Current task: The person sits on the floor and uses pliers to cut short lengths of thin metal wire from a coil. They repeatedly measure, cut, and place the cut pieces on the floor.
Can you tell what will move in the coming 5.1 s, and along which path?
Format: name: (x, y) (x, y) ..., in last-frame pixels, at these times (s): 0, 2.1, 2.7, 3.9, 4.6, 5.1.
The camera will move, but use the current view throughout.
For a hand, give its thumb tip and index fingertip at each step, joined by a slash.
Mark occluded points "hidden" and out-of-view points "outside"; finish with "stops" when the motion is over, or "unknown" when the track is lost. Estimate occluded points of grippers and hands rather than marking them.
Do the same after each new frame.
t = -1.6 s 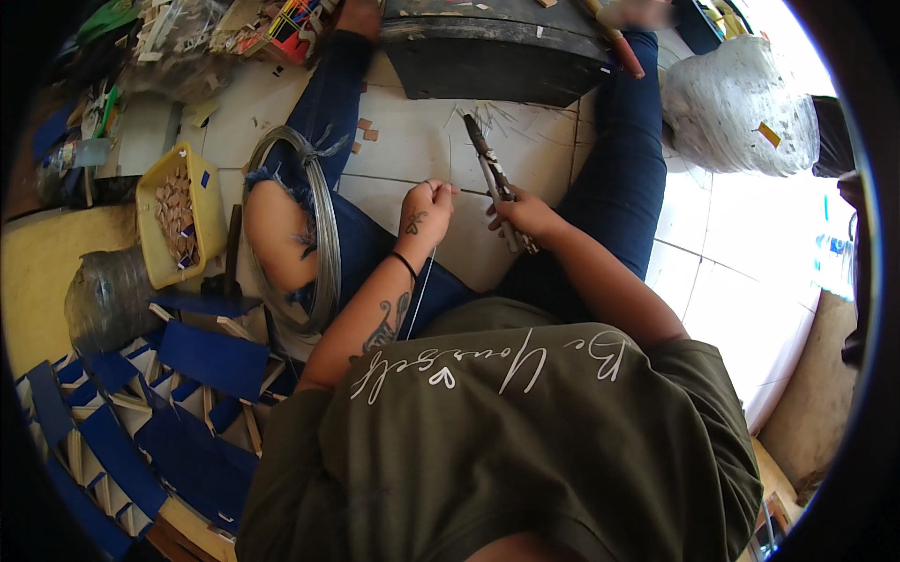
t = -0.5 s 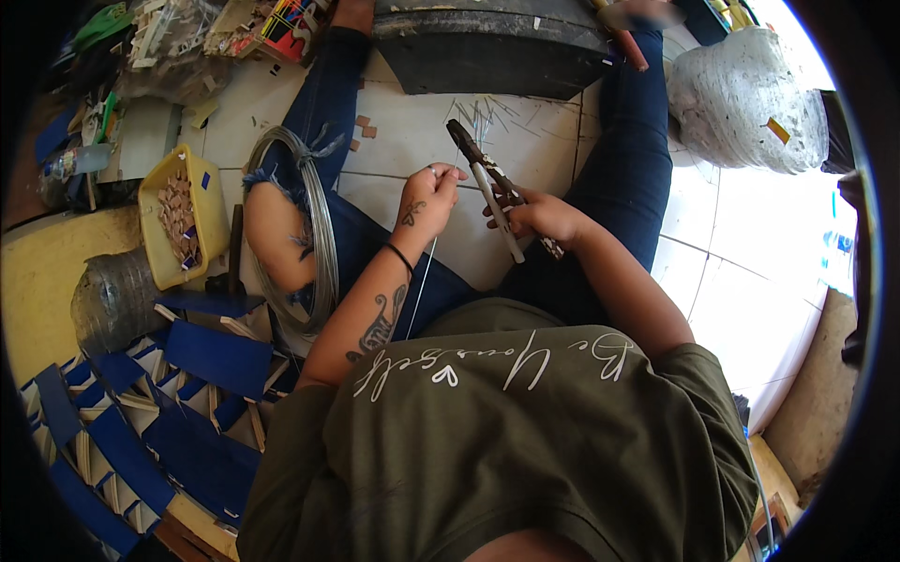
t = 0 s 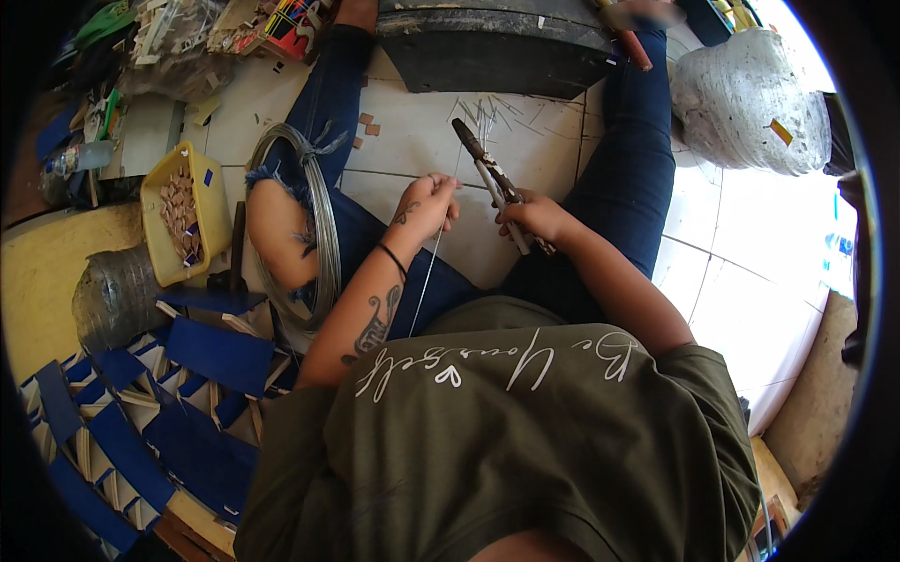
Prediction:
white-handled cutting pliers: (491, 171) (493, 171) (495, 164) (489, 175) (457, 196) (456, 204)
long strand of thin metal wire: (446, 211) (451, 218) (451, 211) (451, 195) (405, 191) (408, 188)
left hand: (452, 179)/(462, 192) (457, 188)/(466, 195) (456, 181)/(462, 187) (457, 168)/(464, 174) (378, 143)/(387, 141) (380, 139)/(390, 137)
right hand: (504, 217)/(503, 216) (499, 208)/(499, 209) (503, 202)/(502, 198) (498, 212)/(499, 210) (473, 226)/(488, 193) (560, 164)/(604, 179)

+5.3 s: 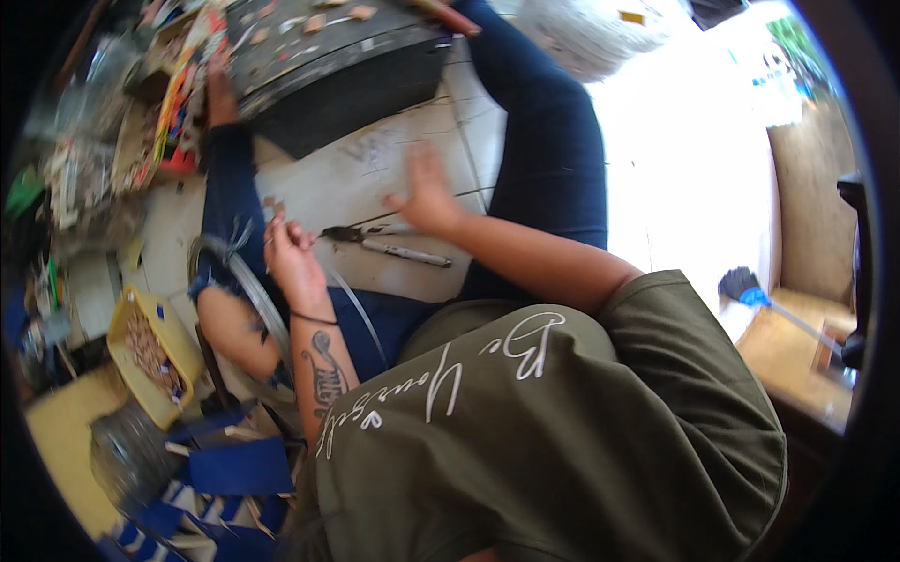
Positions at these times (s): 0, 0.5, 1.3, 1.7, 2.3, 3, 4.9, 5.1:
long strand of thin metal wire: (315, 250) (298, 274) (316, 267) (316, 255) (319, 246) (323, 245) stops
bunch of short cut wire pieces: (370, 150) (370, 150) (370, 150) (370, 150) (369, 152) (372, 150) (393, 147) (393, 147)
right hand: (387, 200)/(412, 147) (579, 191)/(588, 170) (623, 120)/(635, 101) (391, 199)/(415, 159) (391, 167)/(408, 131) (387, 170)/(397, 132) (427, 143)/(428, 137) (423, 142)/(421, 138)

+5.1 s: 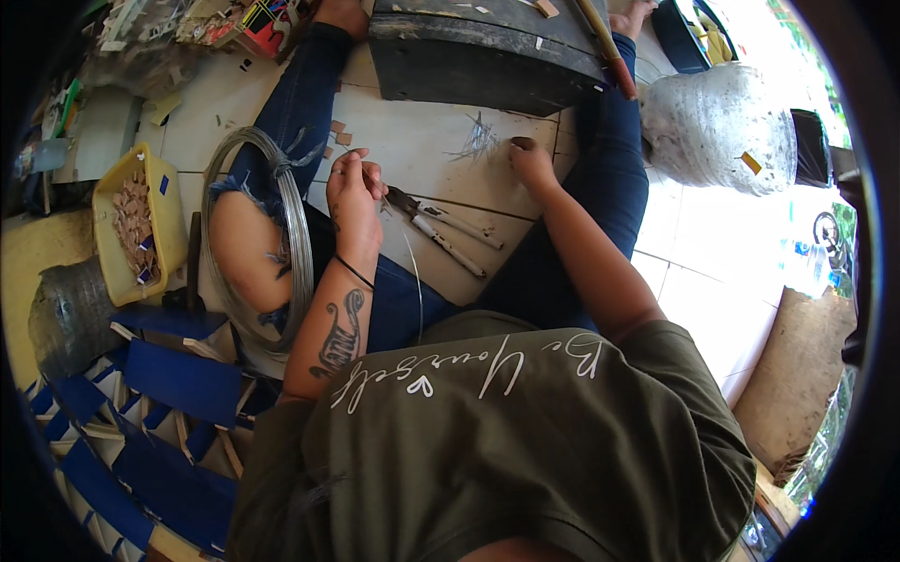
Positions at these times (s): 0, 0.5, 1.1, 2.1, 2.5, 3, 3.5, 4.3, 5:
right hand: (510, 147)/(508, 141) (483, 167)/(460, 149) (499, 153)/(487, 119) (506, 140)/(504, 118) (498, 156)/(490, 139) (487, 156)/(486, 145) (483, 169)/(494, 153) (470, 152)/(480, 140) (481, 154)/(482, 146)

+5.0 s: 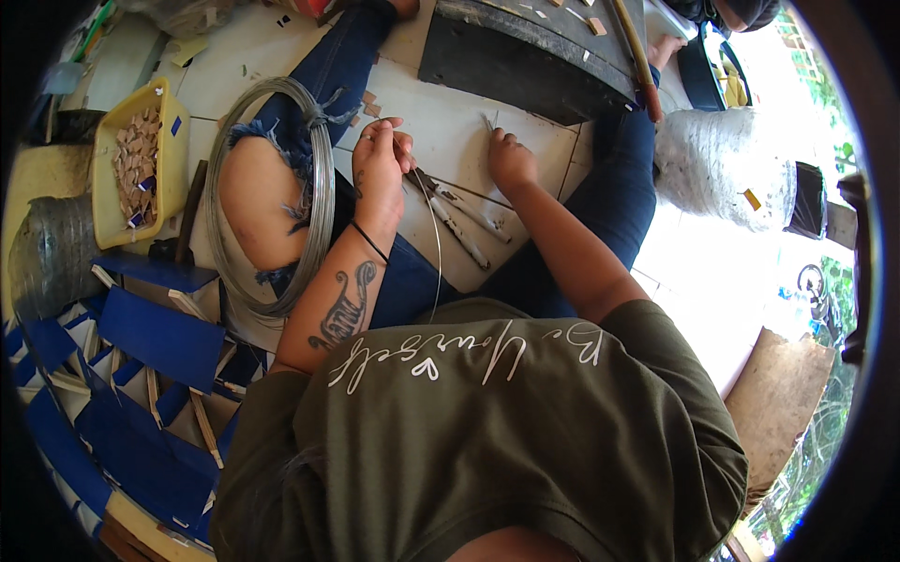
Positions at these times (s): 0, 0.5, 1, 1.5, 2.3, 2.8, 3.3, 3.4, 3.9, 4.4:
bunch of short cut wire pieces: (492, 126) (494, 131) (561, 61) outside (547, 6) stops
small bunch of short cut wire pieces: hidden hidden (492, 136) (492, 136) (492, 136) (494, 136) (498, 145) (499, 151) (506, 154) (511, 148)
right hand: (499, 151)/(501, 143) (500, 142)/(505, 146) (561, 72)/(564, 90) outside (570, 26)/(568, 15) (499, 141)/(491, 111) (504, 148)/(477, 127) (514, 151)/(487, 131) (521, 151)/(499, 123) (510, 156)/(516, 144)

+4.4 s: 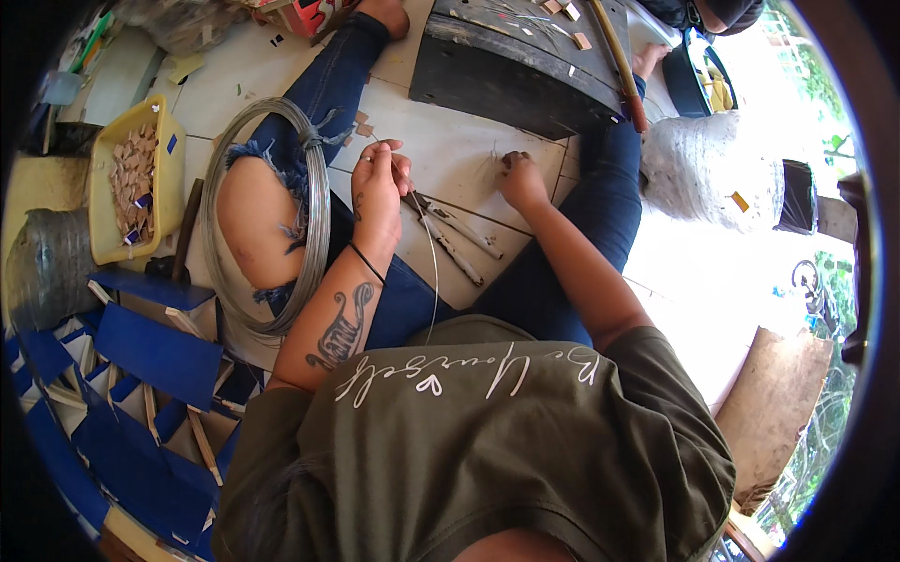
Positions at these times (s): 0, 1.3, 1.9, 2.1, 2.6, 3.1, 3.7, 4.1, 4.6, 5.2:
white-handled cutting pliers: (444, 228) (444, 228) (444, 228) (444, 228) (444, 228) (444, 228) (444, 228) (444, 228) (453, 220) (508, 178)
long strand of thin metal wire: (415, 195) (413, 193) (415, 195) (415, 196) (413, 192) (419, 195) (436, 200) (424, 192) (417, 199) (459, 204)
small bunch of short cut wire pieces: (501, 164) (506, 159) (535, 18) (541, 29) stops
single short wire piece: hidden (459, 177) (459, 177) (459, 177) (459, 177) (459, 176) (549, 7) hidden hidden hidden
right hand: (501, 173)/(506, 161) (503, 154)/(503, 159) (538, 19)/(538, 13) (534, 10)/(535, 6) (485, 135)/(489, 121) (463, 170)/(464, 168) (550, 17)/(551, 13) (470, 189)/(487, 163) (460, 249)/(470, 209) (518, 247)/(496, 213)

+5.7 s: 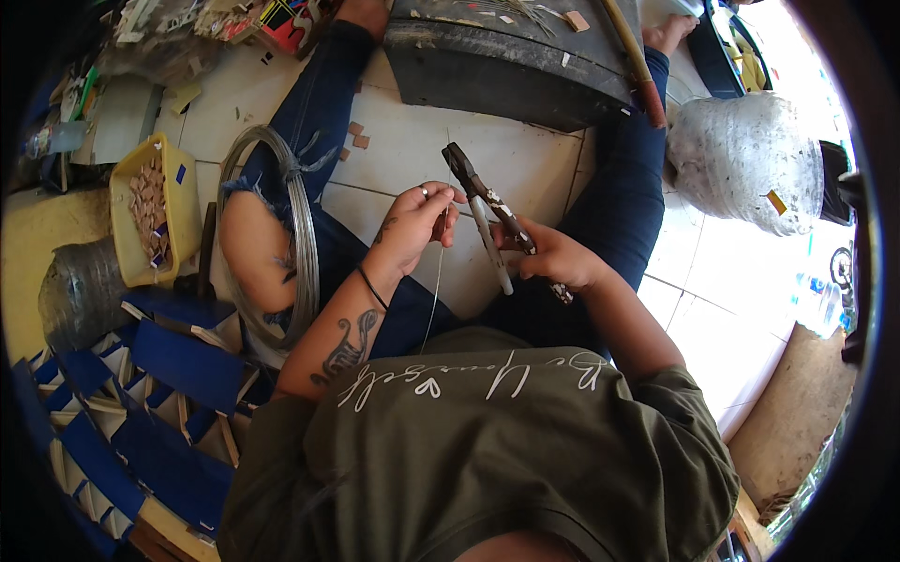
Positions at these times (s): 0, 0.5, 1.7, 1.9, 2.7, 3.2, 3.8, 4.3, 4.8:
long strand of thin metal wire: (446, 225) (439, 227) (443, 263) (437, 255) (434, 242) stops
left hand: (448, 190)/(462, 202) (448, 195)/(462, 206) (448, 231)/(462, 244) (443, 221)/(458, 230) stops
right hand: (521, 269)/(494, 238) (513, 262)/(491, 242) (482, 230)/(486, 228) (487, 231)/(484, 225) (504, 259)/(482, 245) (496, 260)/(481, 247) (514, 256)/(485, 228) (500, 258)/(485, 249) (500, 278)/(488, 265)

